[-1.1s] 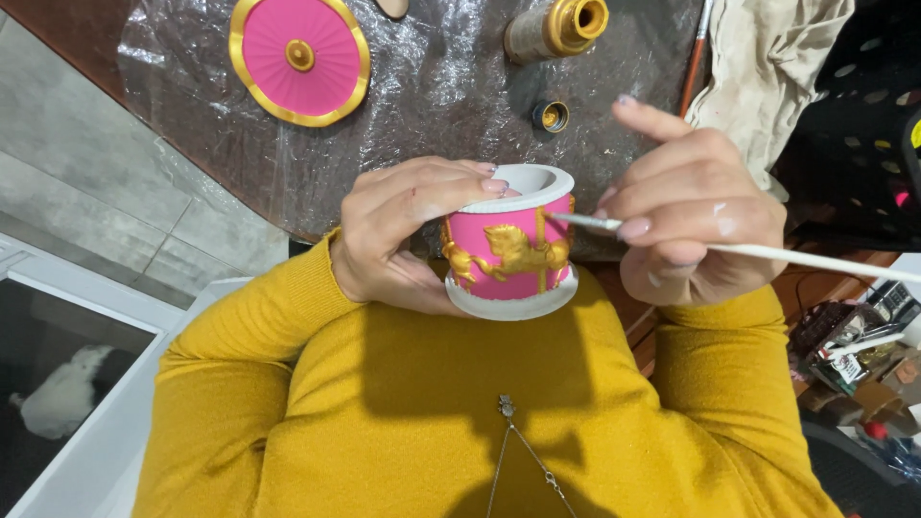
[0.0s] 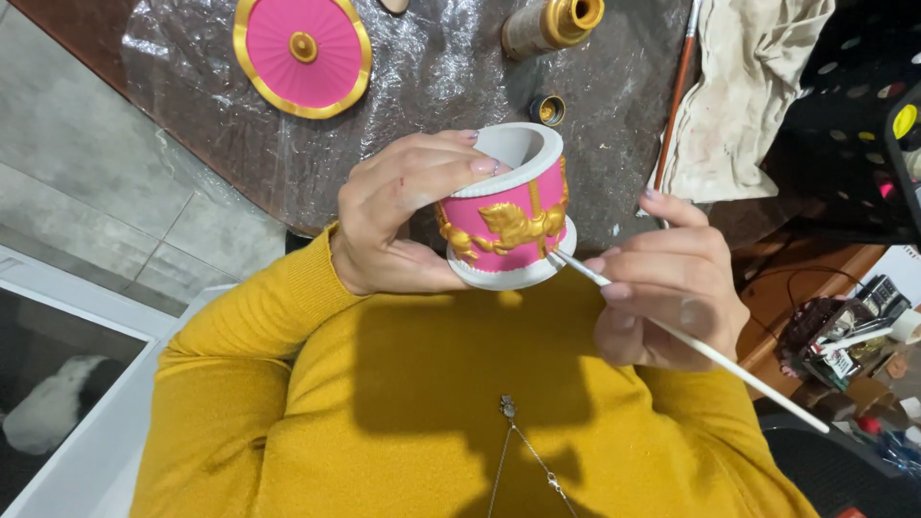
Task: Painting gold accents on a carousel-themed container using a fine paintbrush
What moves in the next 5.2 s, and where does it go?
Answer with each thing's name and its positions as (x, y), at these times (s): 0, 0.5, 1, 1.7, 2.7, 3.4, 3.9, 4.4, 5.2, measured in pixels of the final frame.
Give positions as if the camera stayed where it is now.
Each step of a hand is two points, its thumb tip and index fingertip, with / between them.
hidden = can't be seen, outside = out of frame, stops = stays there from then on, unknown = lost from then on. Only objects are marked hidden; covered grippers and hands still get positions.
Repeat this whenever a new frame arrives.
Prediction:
pink and gold carousel container: (505, 210) (505, 211) (506, 211) (503, 220) (494, 229) (485, 226) (476, 250) (461, 251) (461, 249)
white fine paintbrush: (688, 341) (698, 340) (699, 338) (814, 323) (697, 163) (742, 133) (723, 144) (677, 271) (675, 261)
left hand: (517, 272)/(478, 174) (512, 266)/(477, 171) (515, 267)/(481, 172) (499, 287)/(475, 179) (436, 181)/(533, 156) (429, 178)/(532, 160) (424, 212)/(516, 170) (412, 203)/(524, 178) (418, 200)/(525, 178)
right hand: (627, 312)/(612, 299) (632, 302)/(610, 290) (625, 312)/(597, 294) (762, 299)/(771, 293) (658, 99)/(650, 97) (683, 99)/(682, 73) (609, 188)/(603, 168) (555, 257)/(561, 254) (551, 243)/(552, 250)

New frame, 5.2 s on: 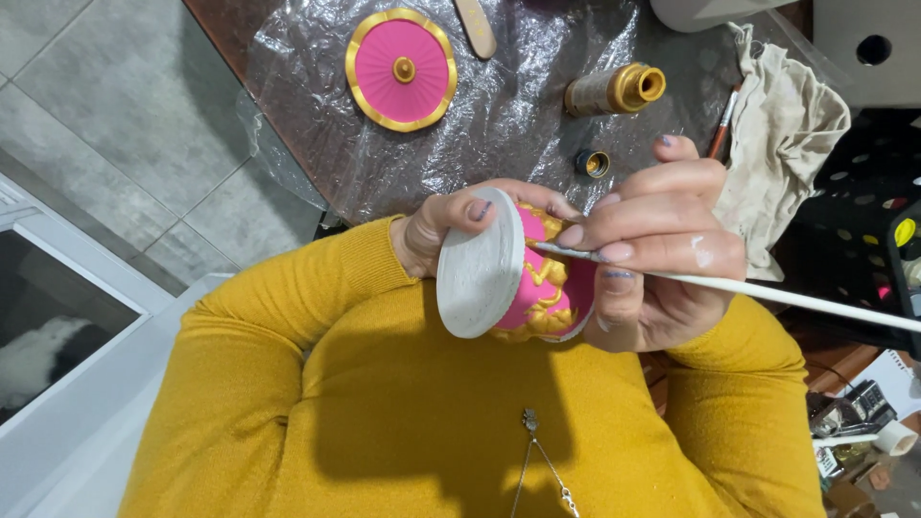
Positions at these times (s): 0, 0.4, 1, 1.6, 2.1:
pink and gold carousel container: (512, 266) (513, 268) (514, 266) (512, 267) (537, 285)
white fine paintbrush: (727, 285) (726, 291) (727, 286) (726, 282) (825, 318)
left hand: (491, 215)/(575, 217) (490, 218)/(577, 221) (492, 215)/(580, 220) (487, 217)/(574, 216) (497, 267)/(584, 234)
right hand: (622, 258)/(620, 266) (621, 266)/(609, 269) (624, 258)/(614, 263) (618, 258)/(615, 260) (796, 302)/(790, 295)

